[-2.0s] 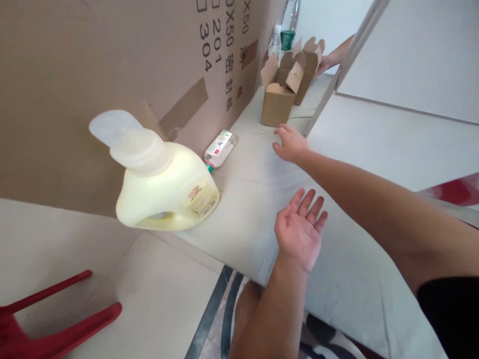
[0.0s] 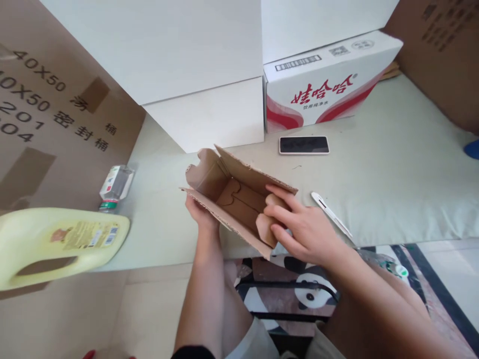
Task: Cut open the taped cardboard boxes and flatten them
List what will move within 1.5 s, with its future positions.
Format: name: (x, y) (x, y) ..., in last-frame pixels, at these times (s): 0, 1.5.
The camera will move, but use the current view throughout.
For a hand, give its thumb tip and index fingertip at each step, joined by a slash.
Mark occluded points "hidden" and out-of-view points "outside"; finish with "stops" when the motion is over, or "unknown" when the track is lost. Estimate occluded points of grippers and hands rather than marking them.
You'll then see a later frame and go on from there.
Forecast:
small brown cardboard box: (236, 199) (253, 197)
left hand: (190, 188)/(206, 186) (197, 194)/(205, 194)
right hand: (273, 223)/(263, 218) (287, 212)/(293, 193)

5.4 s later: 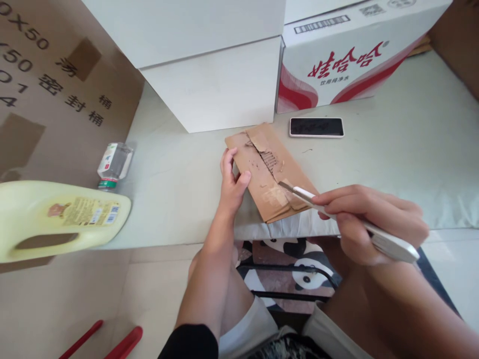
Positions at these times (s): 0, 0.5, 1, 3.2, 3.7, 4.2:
small brown cardboard box: (267, 172) hidden hidden (255, 170) (270, 174) (271, 173)
white utility knife: (352, 221) (353, 221) (353, 220) (394, 172) (343, 171) (343, 171)
right hand: (338, 207)/(322, 220) (341, 206)/(323, 219) (343, 204)/(326, 217) (379, 172)/(368, 174) (302, 194)/(294, 184) (336, 187)/(322, 151)

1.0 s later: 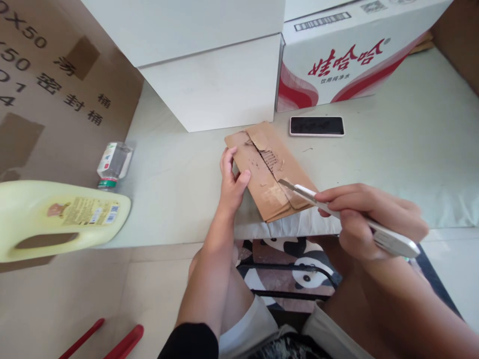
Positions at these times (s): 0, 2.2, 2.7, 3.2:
small brown cardboard box: hidden (255, 170) (270, 173) (271, 173)
white utility knife: (353, 219) (395, 171) (343, 170) (343, 170)
right hand: (343, 204)/(326, 216) (380, 171)/(369, 173) (302, 194)/(295, 184) (336, 187)/(322, 150)

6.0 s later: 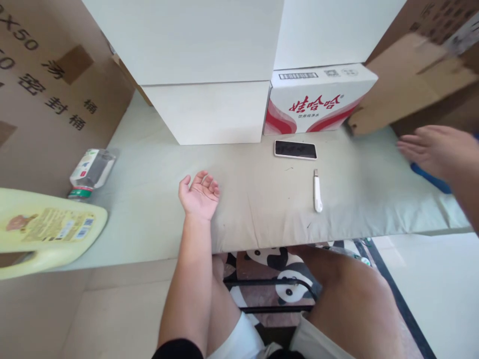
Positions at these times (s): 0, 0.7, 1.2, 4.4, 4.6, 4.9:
brown cardboard box with notched flaps: (142, 94) (142, 94) (142, 94) (242, 198) (264, 191) (265, 192)
left hand: (188, 177)/(202, 174) (184, 179)/(194, 179) (172, 177)/(176, 186) (174, 186)/(187, 181) (199, 187)/(214, 179) (217, 192)/(230, 180)

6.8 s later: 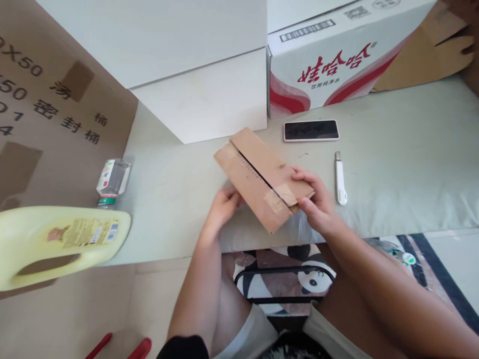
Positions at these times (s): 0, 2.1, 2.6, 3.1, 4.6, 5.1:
brown cardboard box with notched flaps: (262, 179) (259, 179) (249, 178) (251, 170) (261, 169) (265, 178)
white utility knife: (341, 179) (334, 246) (328, 186) (298, 191) stops
left hand: (240, 190)/(238, 192) (243, 193)/(239, 173) (227, 188)/(223, 172) (224, 182)/(226, 176) (198, 181)/(222, 175) (221, 181)/(216, 172)
right hand: (298, 199)/(290, 180) (316, 233)/(301, 235) (321, 191)/(316, 182) (297, 201)/(280, 185) (282, 193)/(293, 183) (314, 181)/(303, 175)

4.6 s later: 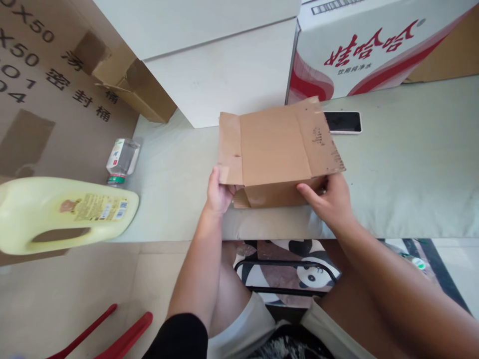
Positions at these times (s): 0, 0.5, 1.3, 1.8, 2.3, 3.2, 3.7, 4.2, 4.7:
brown cardboard box with notched flaps: (277, 156) (279, 166) (255, 157) (255, 160) (259, 152) (250, 157) (347, 142) (416, 81) (478, 26)
left hand: (211, 163)/(233, 160) (232, 166)/(227, 157) (202, 158)/(213, 157) (221, 163)/(222, 158) (223, 162)/(222, 159) (202, 160)/(203, 157) (215, 163)/(219, 159) (224, 164)/(229, 162) (222, 165)/(209, 177)
right hand: (296, 183)/(308, 174) (333, 172)/(320, 166) (331, 166)/(341, 149) (287, 198)/(294, 166) (302, 184)/(306, 162) (302, 179)/(307, 159) (399, 176)/(388, 180) unknown

